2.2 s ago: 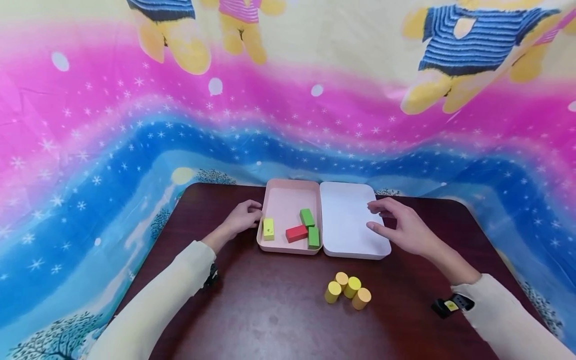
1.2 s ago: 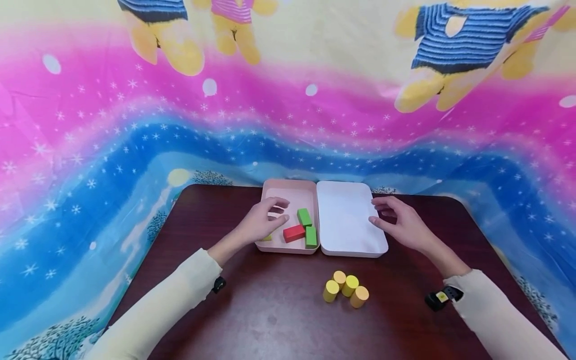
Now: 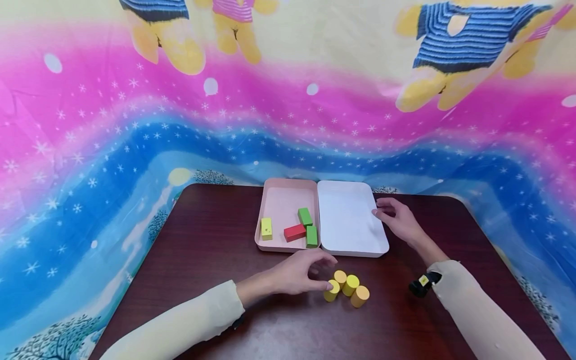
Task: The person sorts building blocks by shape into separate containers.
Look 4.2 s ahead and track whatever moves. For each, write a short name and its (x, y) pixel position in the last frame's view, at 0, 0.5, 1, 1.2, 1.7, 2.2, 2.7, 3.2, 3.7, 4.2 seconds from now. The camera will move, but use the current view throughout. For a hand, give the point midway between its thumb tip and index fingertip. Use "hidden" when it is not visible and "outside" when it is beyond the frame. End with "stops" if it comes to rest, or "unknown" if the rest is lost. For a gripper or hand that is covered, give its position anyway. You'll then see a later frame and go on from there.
yellow cylinder block: (332, 290) (332, 290) (332, 288) (331, 287) (331, 287) (329, 288) (326, 277) (327, 259) (330, 251) (336, 242)
left hand: (337, 277) (337, 284) (335, 288) (336, 289) (337, 290) (335, 291) (332, 280) (332, 263) (336, 256) (343, 244)

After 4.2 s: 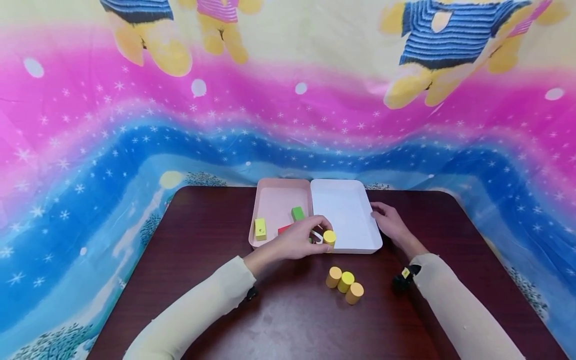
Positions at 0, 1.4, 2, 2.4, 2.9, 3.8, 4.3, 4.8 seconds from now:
left hand: (336, 242) (342, 236) (343, 239) (341, 240) (339, 236) (337, 239) (338, 249) (338, 257)

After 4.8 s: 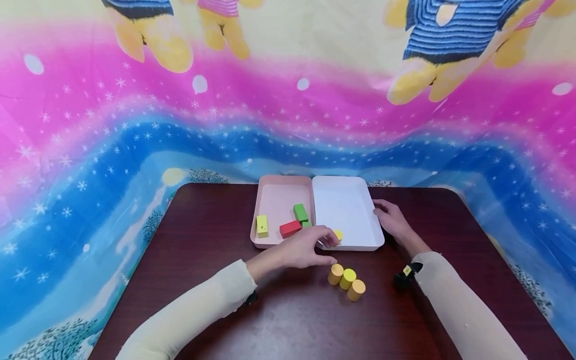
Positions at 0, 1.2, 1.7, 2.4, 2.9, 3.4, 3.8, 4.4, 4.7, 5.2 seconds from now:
left hand: (340, 255) (342, 268) (342, 272) (342, 275) (342, 276) (343, 278) stops

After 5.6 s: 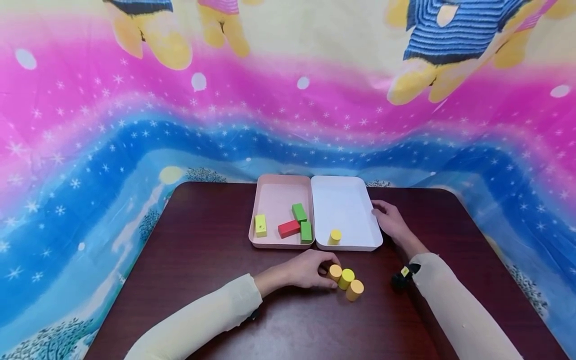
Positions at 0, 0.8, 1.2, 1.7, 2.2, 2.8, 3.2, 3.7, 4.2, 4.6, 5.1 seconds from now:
orange cylinder block: (335, 274) (335, 273) (334, 268) (332, 260) (329, 250) (329, 249) (328, 245) (327, 239) (326, 236) (325, 233) (325, 228)
left hand: (341, 281) (341, 277) (340, 273) (339, 264) (337, 255) (336, 254) (335, 249) (333, 243) (333, 240) (332, 236) (332, 231)

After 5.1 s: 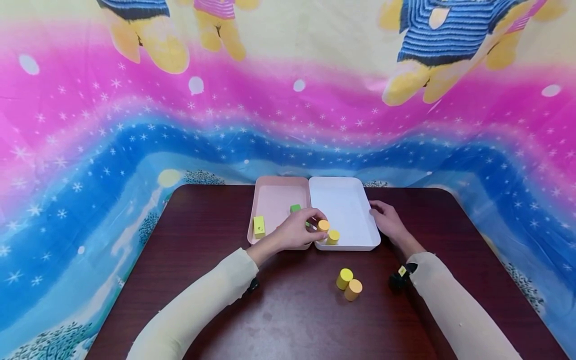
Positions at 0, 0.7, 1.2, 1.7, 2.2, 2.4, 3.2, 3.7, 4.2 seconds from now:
left hand: (330, 231) (330, 230) (329, 232) (328, 230) (331, 235) (333, 237) (342, 248) (345, 259) (348, 266)

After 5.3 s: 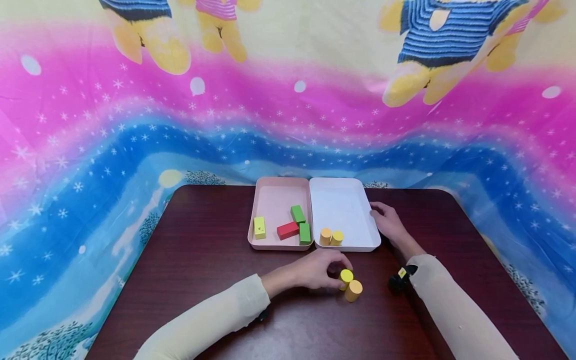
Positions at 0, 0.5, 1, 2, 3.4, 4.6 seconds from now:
yellow cylinder block: (346, 278) (346, 278) (345, 278) (341, 275) (339, 253) (345, 239)
left hand: (351, 280) (352, 282) (351, 283) (347, 280) (346, 257) (351, 242)

